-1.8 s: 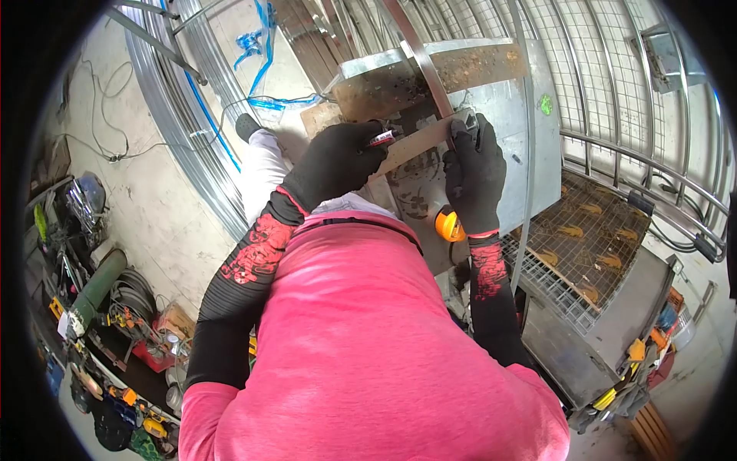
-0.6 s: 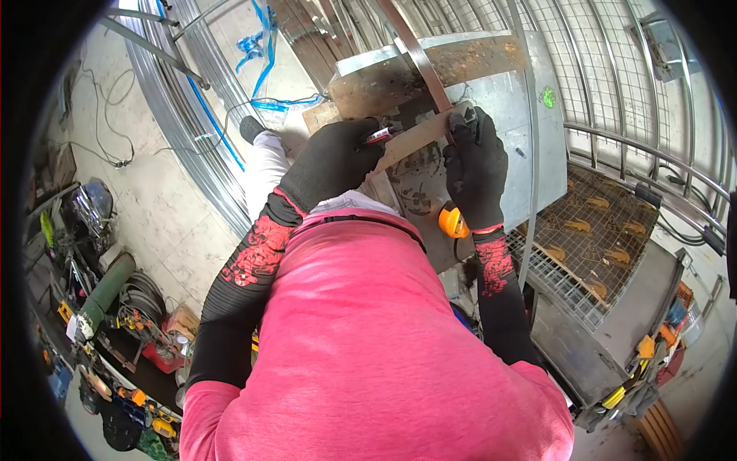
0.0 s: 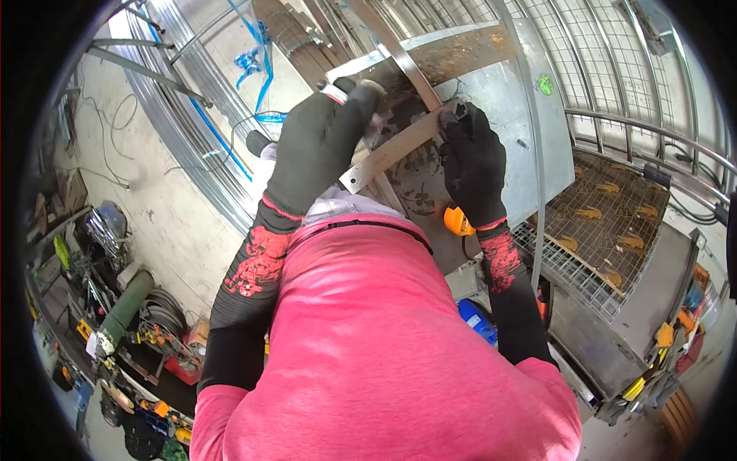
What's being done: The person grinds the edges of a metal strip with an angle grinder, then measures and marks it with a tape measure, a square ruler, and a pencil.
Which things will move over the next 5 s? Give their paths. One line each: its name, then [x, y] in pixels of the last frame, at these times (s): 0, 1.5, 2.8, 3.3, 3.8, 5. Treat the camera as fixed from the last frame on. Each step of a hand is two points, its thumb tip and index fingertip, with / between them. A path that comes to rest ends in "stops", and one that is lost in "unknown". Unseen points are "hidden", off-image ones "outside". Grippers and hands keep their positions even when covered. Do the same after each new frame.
steel try square with black handle: [403, 143] [401, 147] [399, 103] [419, 132] [411, 132] [407, 135]
white marker pen: [337, 95] [408, 93] [350, 112] [383, 131] [371, 133] [365, 136]
long shiny metal strip: [378, 29] [378, 29] [361, 0] [363, 23] stops
left hand: [374, 99]/[376, 106] [434, 101]/[422, 108] [369, 130]/[364, 121] [392, 152]/[387, 139] [377, 149]/[378, 140] [371, 152]/[370, 138]
right hand: [457, 142]/[447, 116] [453, 146]/[454, 120] [451, 161]/[453, 149] [472, 150]/[509, 123] [444, 142]/[444, 112] [450, 144]/[445, 110]

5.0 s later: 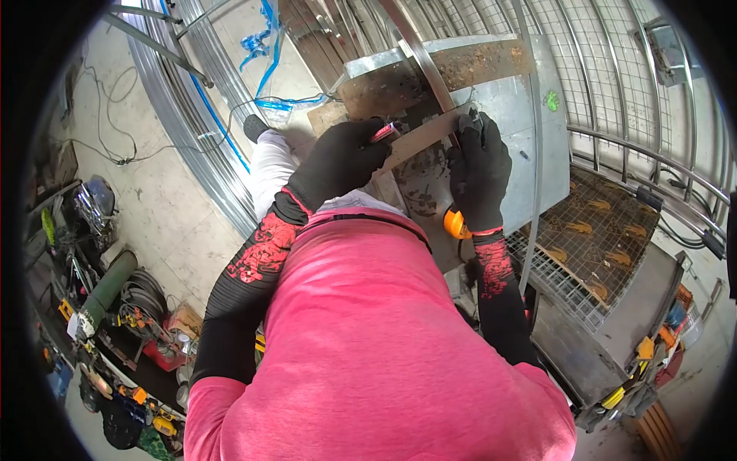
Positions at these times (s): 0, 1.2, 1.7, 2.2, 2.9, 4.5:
steel try square with black handle: [424, 136] [425, 134] [421, 138] [430, 137] [429, 135] [378, 83]
white marker pen: [382, 133] [380, 132] [397, 83] [427, 86] [425, 84] [325, 100]
long shiny metal strip: [404, 29] [404, 29] [404, 29] [404, 29] [404, 29] outside
left hand: [387, 149]/[386, 134] [384, 142]/[383, 125] [424, 97]/[434, 97] [437, 118]/[449, 109] [434, 110]/[444, 101] [326, 131]/[340, 119]
right hand: [464, 150]/[464, 117] [468, 150]/[466, 118] [466, 148]/[467, 121] [465, 151]/[467, 121] [461, 151]/[465, 122] [468, 156]/[468, 150]

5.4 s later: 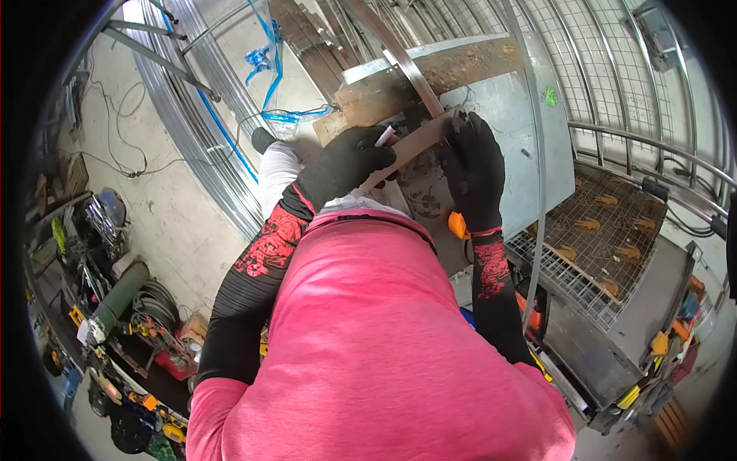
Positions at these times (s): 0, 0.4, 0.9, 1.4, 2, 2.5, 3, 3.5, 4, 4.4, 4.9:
steel try square with black handle: [419, 139] [405, 135] [403, 135] [404, 134] [444, 126] [453, 129] [454, 133] [459, 144] [571, 196] [557, 206] [558, 195]
white marker pen: [385, 136] [384, 133] [384, 133] [377, 127] [401, 97] [404, 94] [410, 98] [305, 91] [296, 73] [350, 72] [335, 88]
left hand: [393, 160]/[388, 145] [385, 149]/[385, 138] [386, 150]/[387, 140] [378, 139]/[376, 127] [425, 113]/[435, 105] [433, 101]/[434, 102] [440, 108]/[440, 99] [342, 78]/[354, 89] [343, 92]/[339, 69] [395, 89]/[408, 87] [356, 76]/[389, 88]
right hand: [450, 147]/[456, 117] [449, 149]/[453, 116] [453, 146]/[451, 116] [456, 147]/[453, 116] [455, 149]/[455, 120] [453, 150]/[454, 121] [452, 150]/[455, 120] [470, 137]/[477, 113] [544, 205]/[544, 195] [524, 213]/[526, 205] [529, 157]/[531, 150]

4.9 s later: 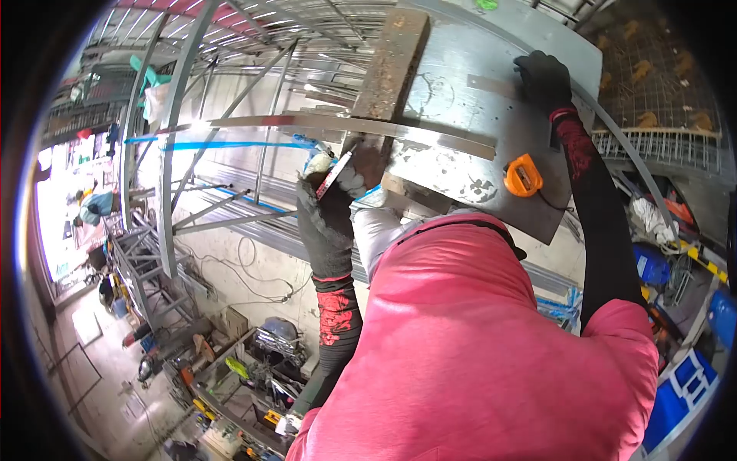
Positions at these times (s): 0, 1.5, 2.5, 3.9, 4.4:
white marker pen: [334, 174] [385, 178] [460, 107] stops
long shiny metal strip: [328, 122] [328, 122] [308, 120] [286, 106] [309, 106]
left hand: [299, 186]/[331, 164] [367, 192]/[360, 166] [392, 161]/[346, 140] [387, 164]/[346, 143] [312, 191]/[309, 174]
right hand: [524, 69]/[520, 61] [408, 175]/[391, 161] [446, 152]/[444, 141] [428, 161]/[433, 147] [472, 123]/[464, 86]

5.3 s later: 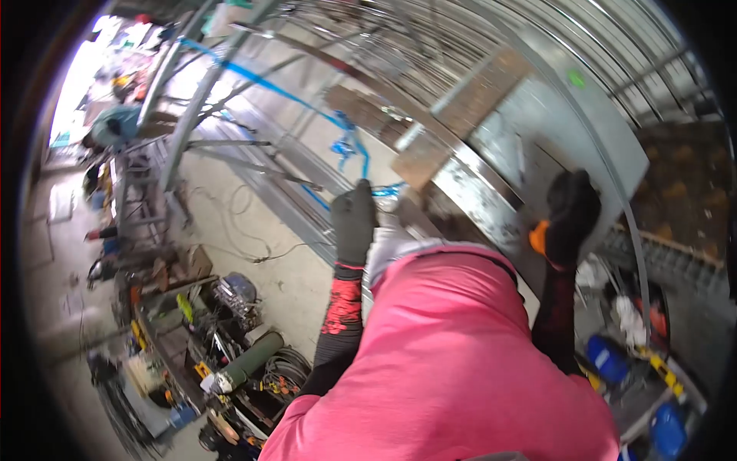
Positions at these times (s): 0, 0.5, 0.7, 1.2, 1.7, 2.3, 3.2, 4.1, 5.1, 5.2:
yellow angle grinder: hidden hidden hidden hidden hidden hidden [371, 241] [302, 195] [322, 177] [324, 180]
left hand: [364, 182]/[373, 213] [355, 192]/[370, 217] [363, 193]/[374, 190] [384, 211]/[384, 211] [445, 202]/[448, 193] [440, 192]/[443, 187] [365, 265]/[358, 260] [298, 246]/[313, 203] [331, 266]/[331, 228] [338, 256]/[338, 220]
right hand: [575, 188]/[571, 182] [592, 182]/[577, 204] [544, 187]/[530, 195] [443, 219]/[443, 206] unknown

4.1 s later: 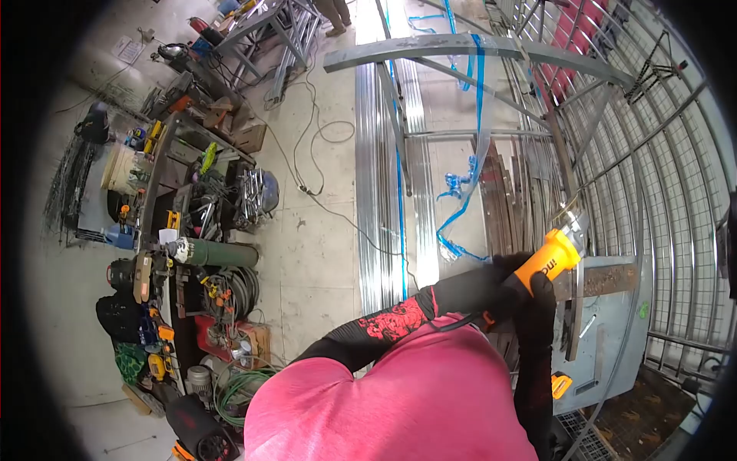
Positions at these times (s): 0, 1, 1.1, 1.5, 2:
long shiny metal strip: [567, 179] [567, 179] [567, 179] [567, 179] [604, 252]
yellow angle grinder: [541, 267] [539, 258] [532, 257] [518, 273] [524, 273]
left hand: [520, 299]/[531, 273] [486, 311]/[506, 288] [486, 305]/[502, 281] [502, 304]/[501, 282] [525, 308]/[524, 282]
right hand: [537, 274]/[519, 258] [529, 267]/[519, 261] [520, 268]/[515, 257] [507, 290]/[503, 278] [602, 332]/[601, 321]

